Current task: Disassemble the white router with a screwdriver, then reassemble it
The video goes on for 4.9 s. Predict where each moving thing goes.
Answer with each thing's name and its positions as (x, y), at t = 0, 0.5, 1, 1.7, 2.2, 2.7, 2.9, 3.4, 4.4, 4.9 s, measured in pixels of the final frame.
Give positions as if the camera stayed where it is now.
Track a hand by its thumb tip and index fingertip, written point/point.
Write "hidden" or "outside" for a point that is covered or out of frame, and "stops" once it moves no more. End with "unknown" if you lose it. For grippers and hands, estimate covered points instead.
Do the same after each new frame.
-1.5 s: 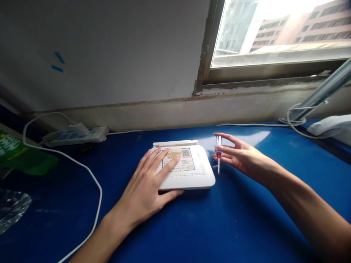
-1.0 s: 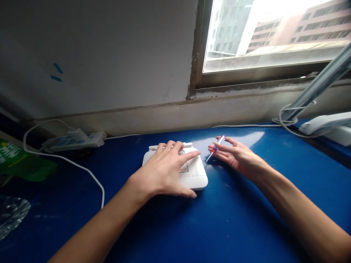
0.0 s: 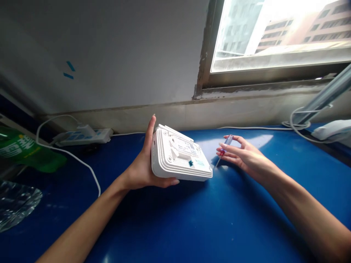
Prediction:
white router: (181, 153) (175, 169) (179, 172) stops
small screwdriver with clear handle: (223, 150) (219, 152) (221, 149) (205, 138) (204, 145) stops
left hand: (184, 180)/(148, 118) (167, 178)/(163, 142) (166, 175)/(168, 148) (179, 193)/(178, 160) stops
right hand: (217, 144)/(224, 137) (213, 149)/(218, 138) (215, 144)/(222, 133) (196, 144)/(206, 125) (191, 142)/(204, 145) (201, 148)/(181, 131) (191, 146)/(192, 142) (191, 146)/(185, 141) (191, 142)/(188, 142) (191, 143)/(189, 145)

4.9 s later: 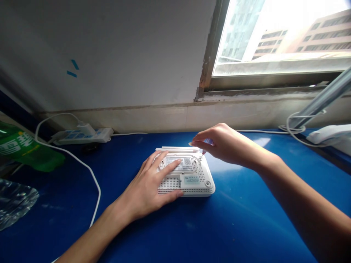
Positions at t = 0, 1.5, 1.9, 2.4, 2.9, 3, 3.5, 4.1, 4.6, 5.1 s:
right hand: (194, 143)/(191, 146) (197, 143)/(184, 137) (195, 144)/(186, 143) (196, 144)/(188, 143) (196, 143)/(188, 142) (198, 143)/(186, 139) (194, 143)/(187, 143) (198, 143)/(186, 137) (199, 142)/(185, 136) (200, 145)/(180, 132)

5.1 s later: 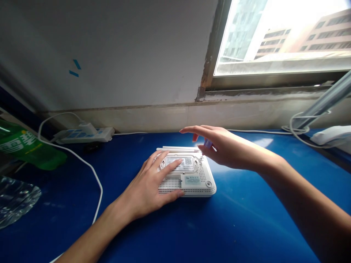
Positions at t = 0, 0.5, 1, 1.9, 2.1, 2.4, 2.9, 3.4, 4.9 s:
right hand: (201, 145)/(181, 131) (199, 143)/(184, 134) (198, 143)/(187, 140) (196, 147)/(186, 140) (196, 142)/(185, 139) (204, 148)/(179, 132) (201, 144)/(182, 135) (196, 142)/(187, 142) (198, 148)/(185, 137)

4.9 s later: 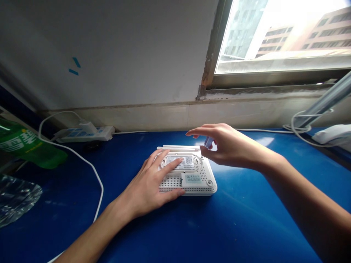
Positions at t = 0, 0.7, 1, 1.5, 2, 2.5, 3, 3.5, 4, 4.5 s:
right hand: (199, 146)/(186, 135) (197, 141)/(185, 138) (198, 146)/(184, 138) (196, 146)/(187, 141) (193, 145)/(188, 143) (194, 146)/(186, 141) (194, 146)/(187, 144) (194, 146)/(185, 142) (195, 145)/(186, 143) (196, 146)/(184, 140)

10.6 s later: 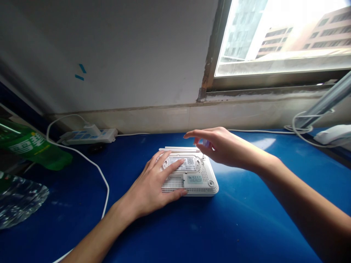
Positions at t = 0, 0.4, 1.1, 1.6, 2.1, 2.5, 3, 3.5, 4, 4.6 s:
right hand: (199, 146)/(184, 139) (197, 150)/(187, 134) (203, 146)/(189, 129) (204, 146)/(189, 129) (200, 150)/(192, 142) (201, 148)/(192, 139) (199, 150)/(191, 143) (198, 151)/(198, 142) (203, 147)/(201, 148) (198, 146)/(190, 144)

